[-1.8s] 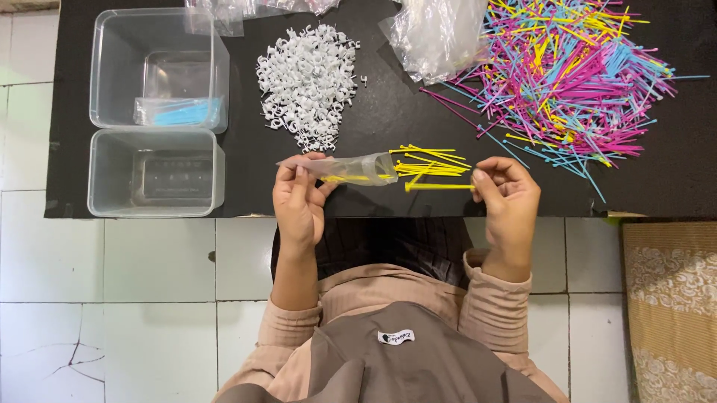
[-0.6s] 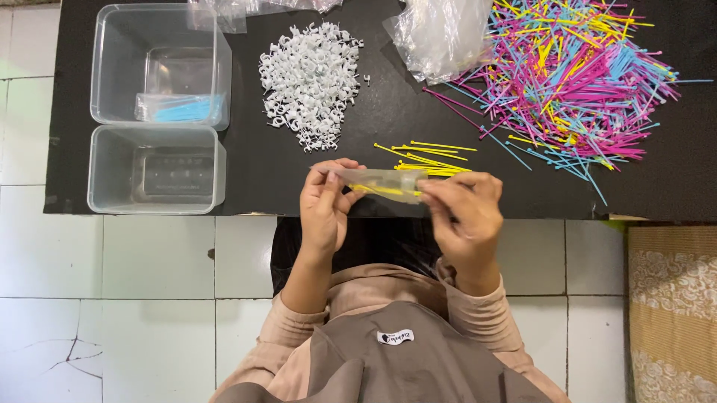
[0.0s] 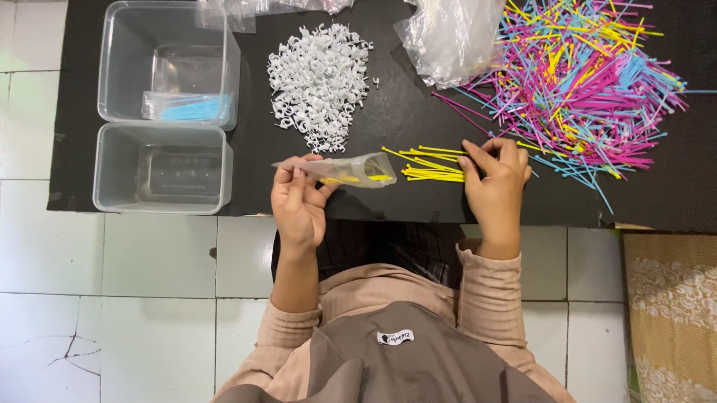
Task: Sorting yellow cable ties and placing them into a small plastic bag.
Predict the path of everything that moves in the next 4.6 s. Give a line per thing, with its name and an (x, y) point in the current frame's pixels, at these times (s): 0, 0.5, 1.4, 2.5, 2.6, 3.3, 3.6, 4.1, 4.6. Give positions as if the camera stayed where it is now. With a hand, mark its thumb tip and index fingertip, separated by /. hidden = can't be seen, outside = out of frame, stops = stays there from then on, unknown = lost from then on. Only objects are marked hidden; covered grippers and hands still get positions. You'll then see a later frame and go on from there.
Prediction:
small clear plastic bag: (345, 171) (353, 174) (397, 185) (342, 167) (341, 168) (377, 181) (391, 187) (369, 172) (356, 169)
left hand: (295, 169)/(301, 166) (304, 169)/(311, 166) (347, 174)/(357, 173) (295, 172)/(300, 168) (294, 173)/(299, 168) (329, 174)/(335, 172) (345, 177)/(353, 175) (326, 171)/(328, 167) (317, 170)/(319, 163)
right hand: (462, 159)/(466, 147) (462, 157)/(465, 162) (443, 190)/(446, 193) (430, 161)/(433, 165) (432, 162)/(436, 166) (453, 189)/(449, 190) (436, 181)/(433, 188) (482, 181)/(473, 179) (459, 162)/(462, 159)

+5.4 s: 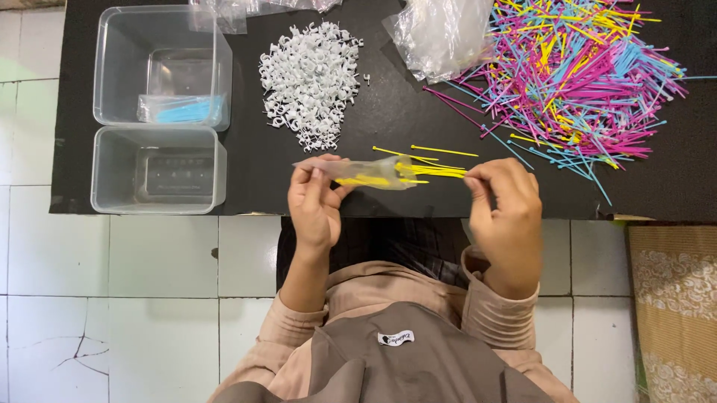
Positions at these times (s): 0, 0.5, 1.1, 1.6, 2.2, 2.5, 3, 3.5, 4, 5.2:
small clear plastic bag: (361, 172) (385, 170) (370, 166) (337, 157) (346, 165) (386, 185) (381, 182) (338, 166) (345, 167) (338, 166)
yellow cable tie: hidden hidden hidden hidden (437, 163) (425, 189) hidden hidden hidden hidden
yellow cable tie: hidden hidden hidden hidden hidden hidden hidden (426, 167) (440, 164) hidden
left hand: (318, 170)/(322, 167) (337, 169)/(341, 166) (325, 170)/(327, 167) (296, 169)/(295, 165) (302, 171)/(304, 170) (335, 179)/(342, 176) (331, 179)/(340, 178) (293, 175)/(297, 172) (300, 176)/(303, 173) (293, 174)/(294, 169)
right hand: (468, 174)/(466, 179) (442, 169)/(432, 166) (434, 191)/(430, 166) (451, 177)/(455, 175) (474, 173)/(472, 178) (456, 192)/(458, 196) (447, 187)/(437, 186) (452, 177)/(457, 179) (471, 176)/(471, 179) (455, 184)/(458, 180)

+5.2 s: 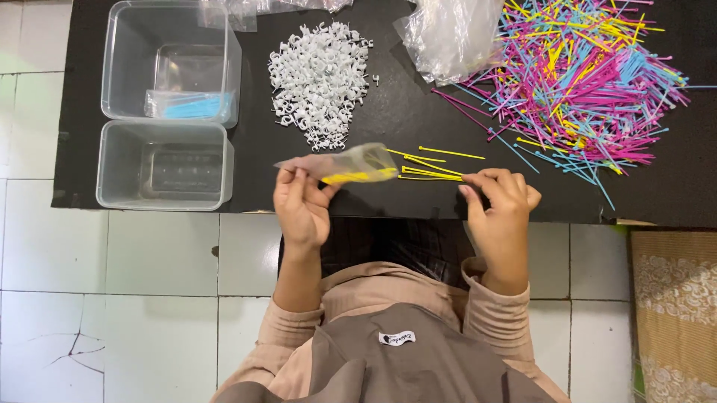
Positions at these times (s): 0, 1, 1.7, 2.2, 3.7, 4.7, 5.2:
small clear plastic bag: (345, 165) (350, 167) (369, 176) (405, 198) (367, 174) (352, 172) (350, 170)
yellow cable tie: hidden (437, 168) (455, 183) hidden hidden hidden hidden
left hand: (300, 171)/(302, 167) (306, 170)/(308, 168) (322, 176)/(326, 172) (355, 184)/(363, 185) (320, 175)/(324, 174) (305, 175)/(307, 169) (305, 174)/(306, 172)
right hand: (462, 185)/(465, 180) (463, 177)/(464, 180) (498, 186)/(493, 190) (452, 197)/(446, 207) (480, 186)/(479, 192) (470, 173)/(472, 169) (457, 175)/(461, 177)

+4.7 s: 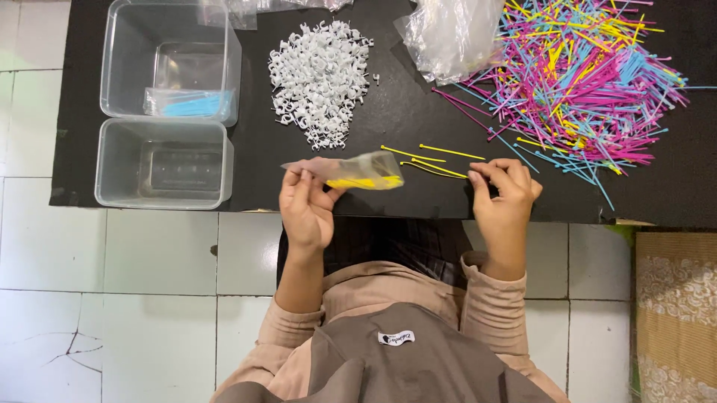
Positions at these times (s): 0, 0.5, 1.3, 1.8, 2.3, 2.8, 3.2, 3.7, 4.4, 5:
small clear plastic bag: (352, 171) (350, 170) (355, 171) (403, 191) (360, 170) (353, 169) (353, 171) (388, 189) (374, 181) (356, 171)
yellow cable tie: (432, 170) (430, 167) (440, 185) hidden hidden hidden hidden hidden hidden hidden
yellow cable tie: hidden hidden (443, 164) (443, 164) (443, 164) (439, 165) (457, 165) (423, 200) hidden hidden
left hand: (305, 174)/(307, 169) (305, 173)/(306, 171) (309, 173)/(311, 173) (353, 178)/(363, 179) (314, 171)/(318, 170) (306, 172)/(310, 169) (307, 172)/(310, 170) (336, 180)/(341, 182) (327, 178)/(332, 176) (309, 174)/(312, 173)
right hand: (470, 173)/(472, 169) (457, 175)/(461, 177) (476, 193)/(476, 201) (445, 189)/(446, 198) (469, 183)/(474, 180) (466, 178)/(468, 183) (493, 182)/(488, 186) (458, 200)/(455, 205) (462, 176)/(456, 173) (433, 163)/(440, 168)

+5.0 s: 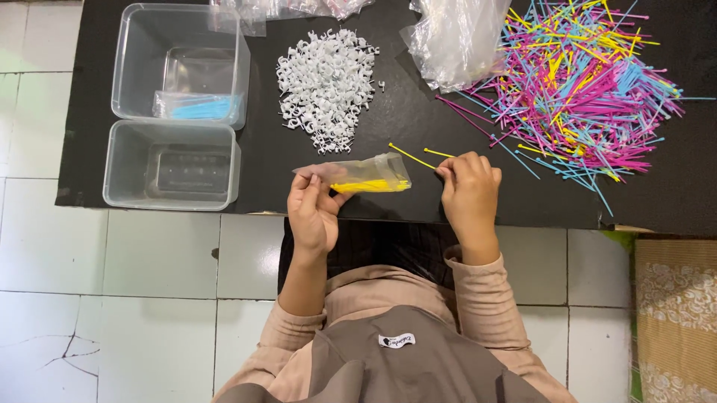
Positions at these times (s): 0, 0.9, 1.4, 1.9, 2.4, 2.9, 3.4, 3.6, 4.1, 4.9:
small clear plastic bag: (361, 175) (357, 174) (363, 177) (374, 183) (395, 195) (367, 177) (367, 176) (366, 175) (367, 176) (377, 185)
yellow cable tie: (414, 158) (411, 160) (415, 162) (430, 195) hidden hidden hidden hidden hidden hidden
yellow cable tie: (445, 154) (445, 154) (445, 154) (445, 154) (445, 154) (445, 154) (449, 165) (451, 165) (450, 159) (467, 181)
left hand: (315, 177)/(317, 176) (313, 178)/(316, 176) (317, 179)/(319, 177) (328, 181)/(332, 180) (349, 184)/(357, 185) (322, 177)/(326, 175) (322, 178)/(326, 175) (322, 177)/(325, 175) (322, 177)/(324, 176) (330, 182)/(334, 180)
right hand: (436, 169)/(443, 173) (421, 174)/(431, 169) (430, 168)/(435, 172) (460, 200)/(451, 202) (436, 188)/(429, 193) (469, 167)/(478, 159) (469, 163)/(469, 168) (470, 163)/(467, 167) (470, 168)/(474, 173) (482, 200)/(474, 201)

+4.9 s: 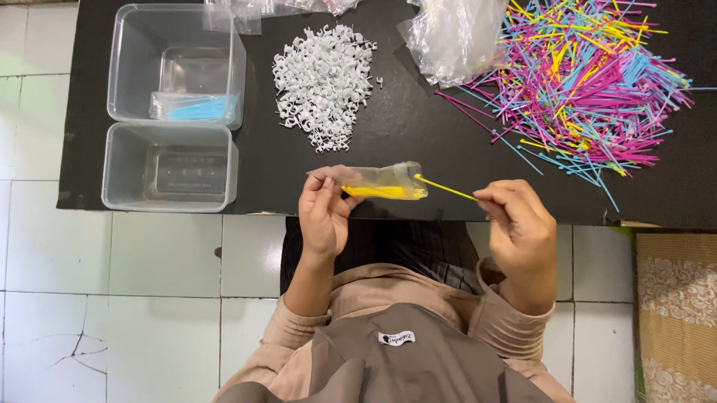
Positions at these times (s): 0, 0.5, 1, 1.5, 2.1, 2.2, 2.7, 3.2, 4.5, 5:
small clear plastic bag: (376, 181) (400, 198) (399, 208) (402, 209) (407, 217) (408, 218) (411, 225) (414, 225) (419, 207) (413, 214)
left hand: (329, 180)/(333, 177) (351, 188)/(361, 187) (365, 202)/(363, 189) (376, 204)/(378, 212) (387, 216)/(387, 211) (386, 214)/(388, 214) (383, 211)/(386, 213) (383, 210)/(385, 217) (362, 208)/(382, 210) (376, 206)/(389, 198)
right hand: (483, 196)/(475, 197) (435, 195)/(435, 202) (407, 219)/(420, 212) (442, 208)/(458, 208) (418, 200)/(427, 196) (429, 196)/(444, 195) (464, 222)/(456, 164) (456, 199)/(465, 195) (469, 213)/(453, 179) (451, 205)/(442, 193)

